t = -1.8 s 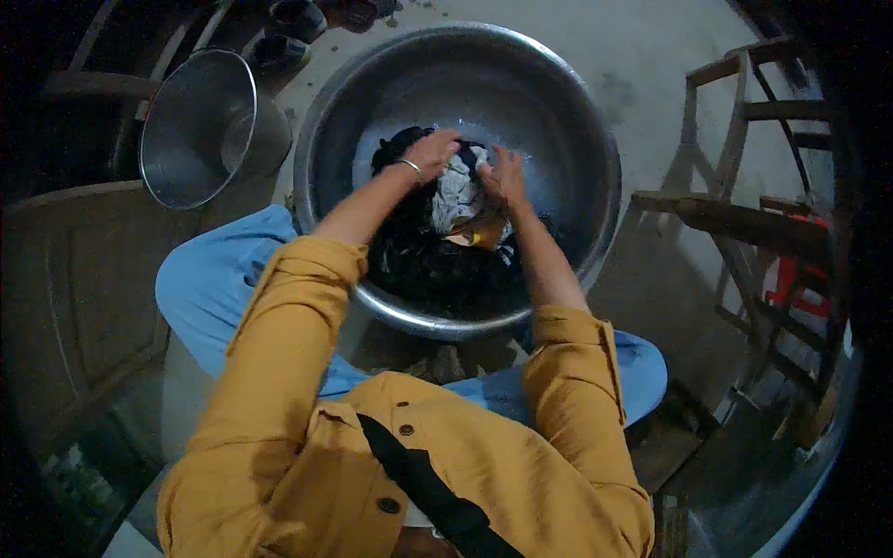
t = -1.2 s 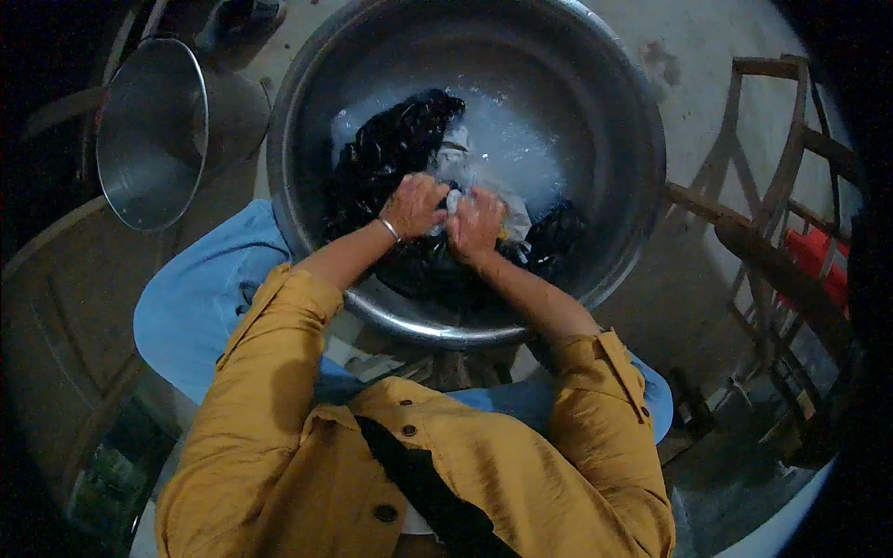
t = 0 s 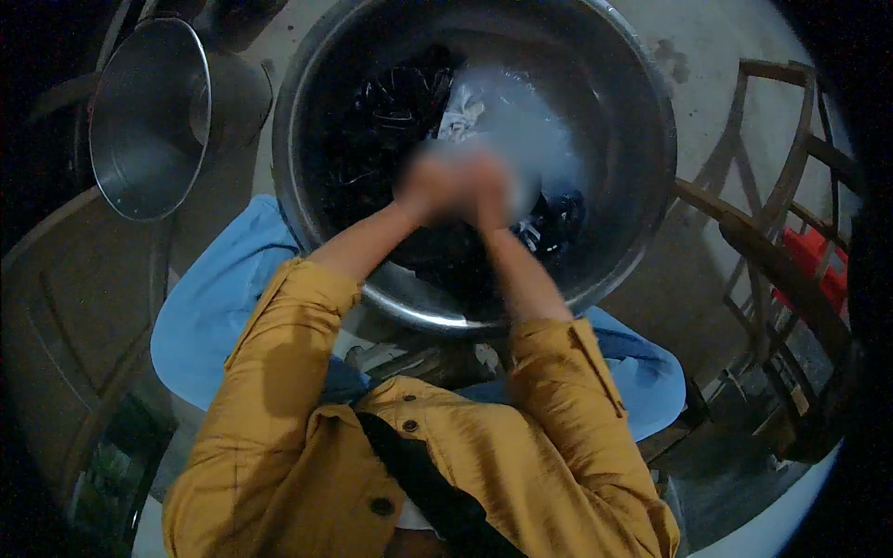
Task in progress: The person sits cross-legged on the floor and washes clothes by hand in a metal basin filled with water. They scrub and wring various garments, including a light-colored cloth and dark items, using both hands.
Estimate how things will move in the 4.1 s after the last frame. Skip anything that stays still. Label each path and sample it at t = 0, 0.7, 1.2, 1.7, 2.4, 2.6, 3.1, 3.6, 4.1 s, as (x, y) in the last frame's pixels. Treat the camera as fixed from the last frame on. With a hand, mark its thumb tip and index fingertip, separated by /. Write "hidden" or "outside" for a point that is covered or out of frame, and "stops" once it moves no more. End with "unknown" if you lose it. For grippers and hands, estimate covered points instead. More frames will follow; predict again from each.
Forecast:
light grey cloth: (472, 145) (452, 181) (462, 169) (480, 197) stops
black garment with white markings: (391, 153) (391, 153) (422, 212) (394, 228) (412, 214) (429, 213) (425, 261) (419, 207) (442, 215)
left hand: (464, 173)/(460, 167) (448, 213)/(451, 194) (460, 138)/(456, 135) (367, 113)/(353, 104) (423, 148)/(420, 149) (422, 106)/(408, 102) (445, 179)/(433, 176) (451, 161)/(449, 162) (423, 104)/(406, 105)
right hand: (467, 156)/(474, 156) (457, 202)/(469, 192) (463, 129)/(475, 129) (410, 163)/(403, 130) (436, 171)/(439, 157) (424, 102)/(430, 104) (457, 198)/(464, 176) (463, 169)/(469, 170) (447, 108)/(456, 108)

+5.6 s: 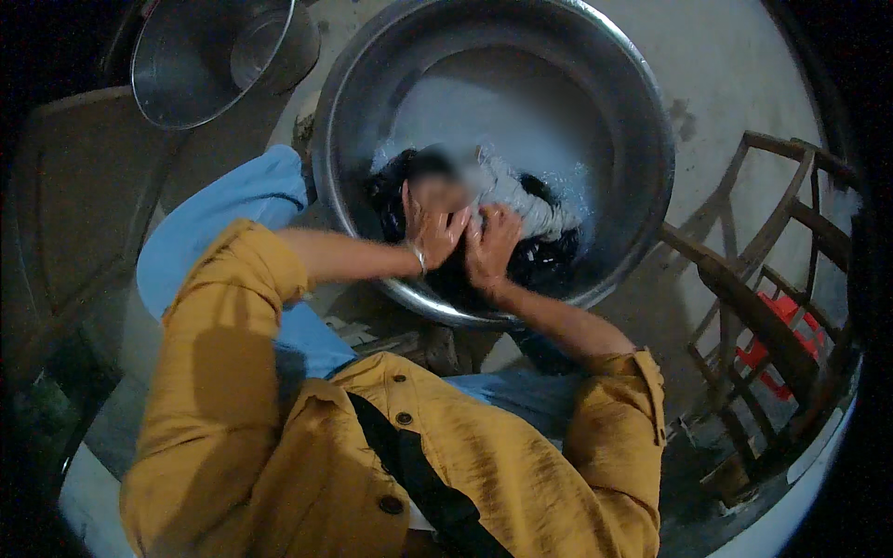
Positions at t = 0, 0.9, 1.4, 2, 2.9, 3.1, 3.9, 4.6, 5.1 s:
light grey cloth: (519, 199) (511, 150) (498, 192) (515, 170) (515, 170) (501, 144) (483, 124) stops
black garment with white markings: (453, 230) (472, 209) (428, 204) (471, 218) (504, 244) (509, 235) (502, 214) (500, 227) (493, 226)
left hand: (466, 208)/(461, 195) (516, 129)/(505, 125) (462, 214)/(460, 200) (457, 128)/(435, 120) (529, 97)/(525, 92) (555, 165)/(548, 157) (478, 192)/(470, 188) (549, 156)/(531, 150) (489, 201)/(485, 192)
right hand: (472, 221)/(483, 208) (512, 137)/(524, 148) (467, 209)/(477, 209) (453, 285)/(444, 267) (529, 185)/(547, 167) (545, 180)/(547, 191) (482, 198)/(490, 194) (547, 154)/(540, 157) (495, 197)/(497, 200)

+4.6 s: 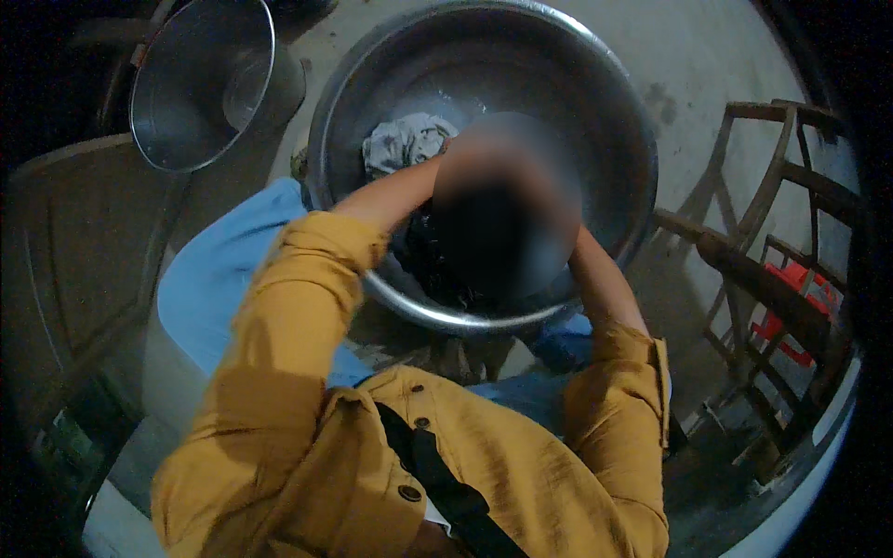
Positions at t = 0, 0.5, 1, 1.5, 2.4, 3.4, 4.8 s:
black garment with white markings: (477, 234) (466, 236) (470, 223) (456, 233) (476, 218) (506, 257) (477, 244)
left hand: (513, 154)/(496, 151) (457, 212)/(453, 203) (497, 142)/(500, 123) (457, 248)/(452, 234) (475, 166)/(463, 160) (536, 204)/(530, 173) (472, 150)/(472, 159)
right hand: (508, 152)/(505, 156) (463, 206)/(466, 209) (510, 126)/(522, 119) (457, 245)/(470, 246) (590, 118)/(584, 140) (590, 178)/(577, 122) (826, 361)/(840, 338)

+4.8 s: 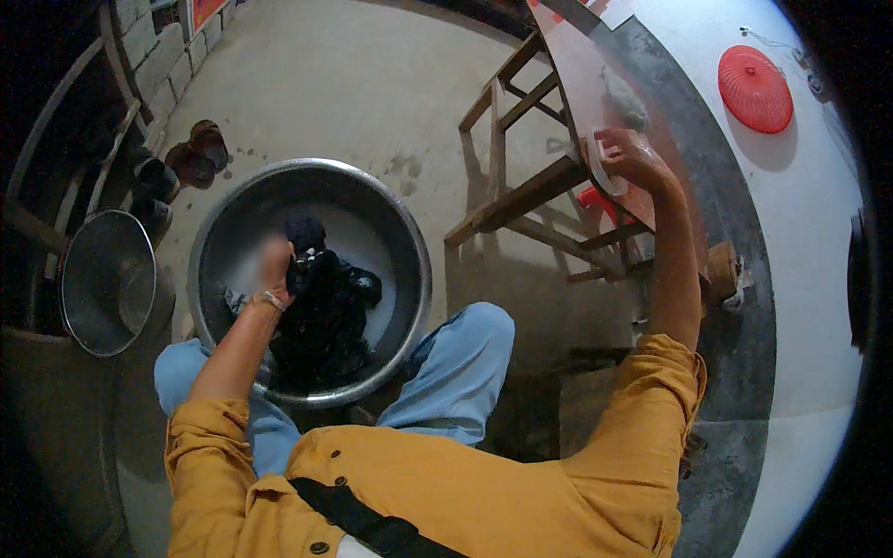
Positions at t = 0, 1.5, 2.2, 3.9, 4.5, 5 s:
small white soap bar: (603, 151) hidden (319, 252) (309, 255) (316, 256) (329, 261)
left hand: (288, 247)/(291, 252) (276, 235)/(306, 235) (278, 265)/(291, 258) (304, 257)/(296, 240) (320, 274)/(309, 245) (332, 276)/(327, 256)
right hand: (599, 157)/(599, 138) (307, 237)/(296, 236) (309, 216)/(293, 228) (302, 267)/(296, 262) (332, 238)/(312, 242) (350, 237)/(331, 237)

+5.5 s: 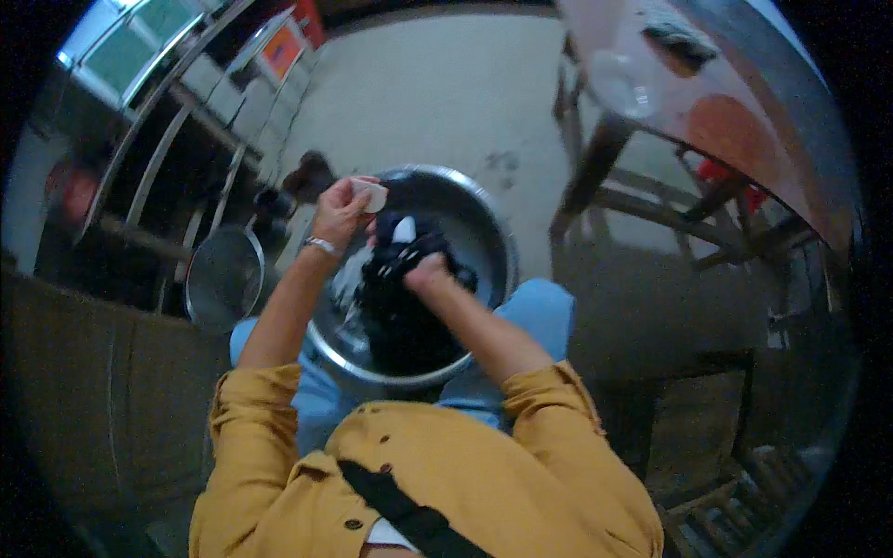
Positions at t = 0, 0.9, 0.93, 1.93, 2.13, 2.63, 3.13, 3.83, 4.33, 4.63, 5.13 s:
black garment with white markings: (407, 290) (407, 295) (414, 300) (417, 304) (412, 309) (416, 290) (419, 297) (416, 327) (411, 282) (433, 319) (466, 322)
small white soap bar: (370, 197) (648, 94) (648, 94) hidden hidden hidden hidden hidden hidden hidden hidden
left hand: (373, 188)/(379, 180) (516, 88)/(521, 60) (501, 96)/(504, 68) (248, 232)/(246, 202) (235, 233)/(232, 205) (235, 232)/(227, 201) (231, 238)/(221, 205) (273, 225)/(263, 184) (260, 232)/(251, 195) (251, 207)/(237, 174) (258, 203)/(245, 164)
right hand: (421, 216)/(389, 214) (427, 218)/(404, 214) (433, 216)/(410, 210) (305, 349)/(303, 332) (339, 377)/(333, 359) (291, 321)/(284, 304) (314, 343)/(305, 331) (399, 284)/(396, 274) (365, 285)/(362, 272) (395, 354)/(386, 341) (449, 416)/(446, 403)

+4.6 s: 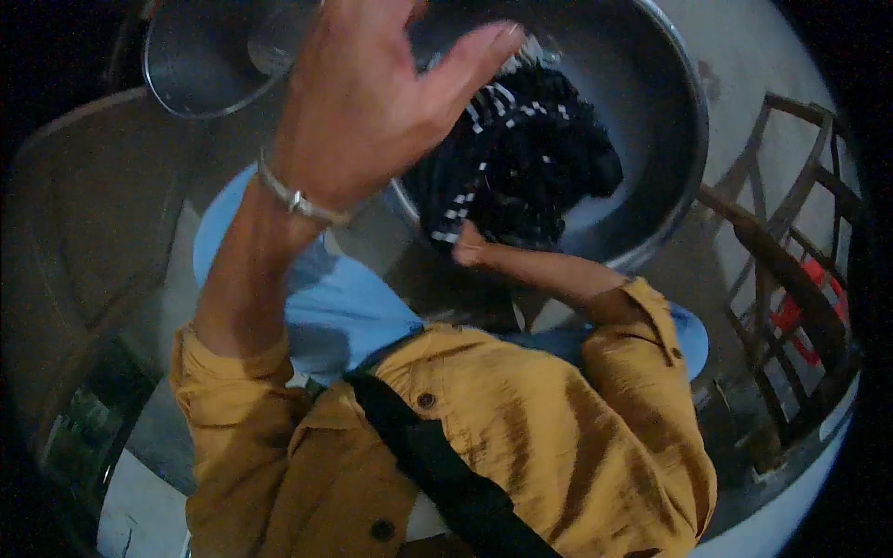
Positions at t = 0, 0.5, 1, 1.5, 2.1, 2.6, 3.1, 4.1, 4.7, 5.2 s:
black garment with white markings: (516, 156) (536, 164) (560, 174) (569, 163) (579, 170) (560, 193) (576, 194) (555, 166) (590, 148) (602, 134)
left hand: (486, 48)/outside (531, 80)/outside (529, 71)/outside (519, 101)/(519, 1) (528, 128)/(545, 8) (523, 133)/(543, 13) (558, 136)/(580, 31) (484, 111)/outside (493, 146)/(527, 23) (508, 159)/(561, 45)
right hand: (460, 168)/(455, 148) (473, 240)/(474, 223) (552, 277)/(550, 268) (632, 220)/(633, 208) (597, 245)/(603, 233) (573, 260)/(566, 246) (579, 283)/(582, 278) (462, 248)/(460, 248) (652, 123)/(644, 117) (649, 178)/(647, 162)

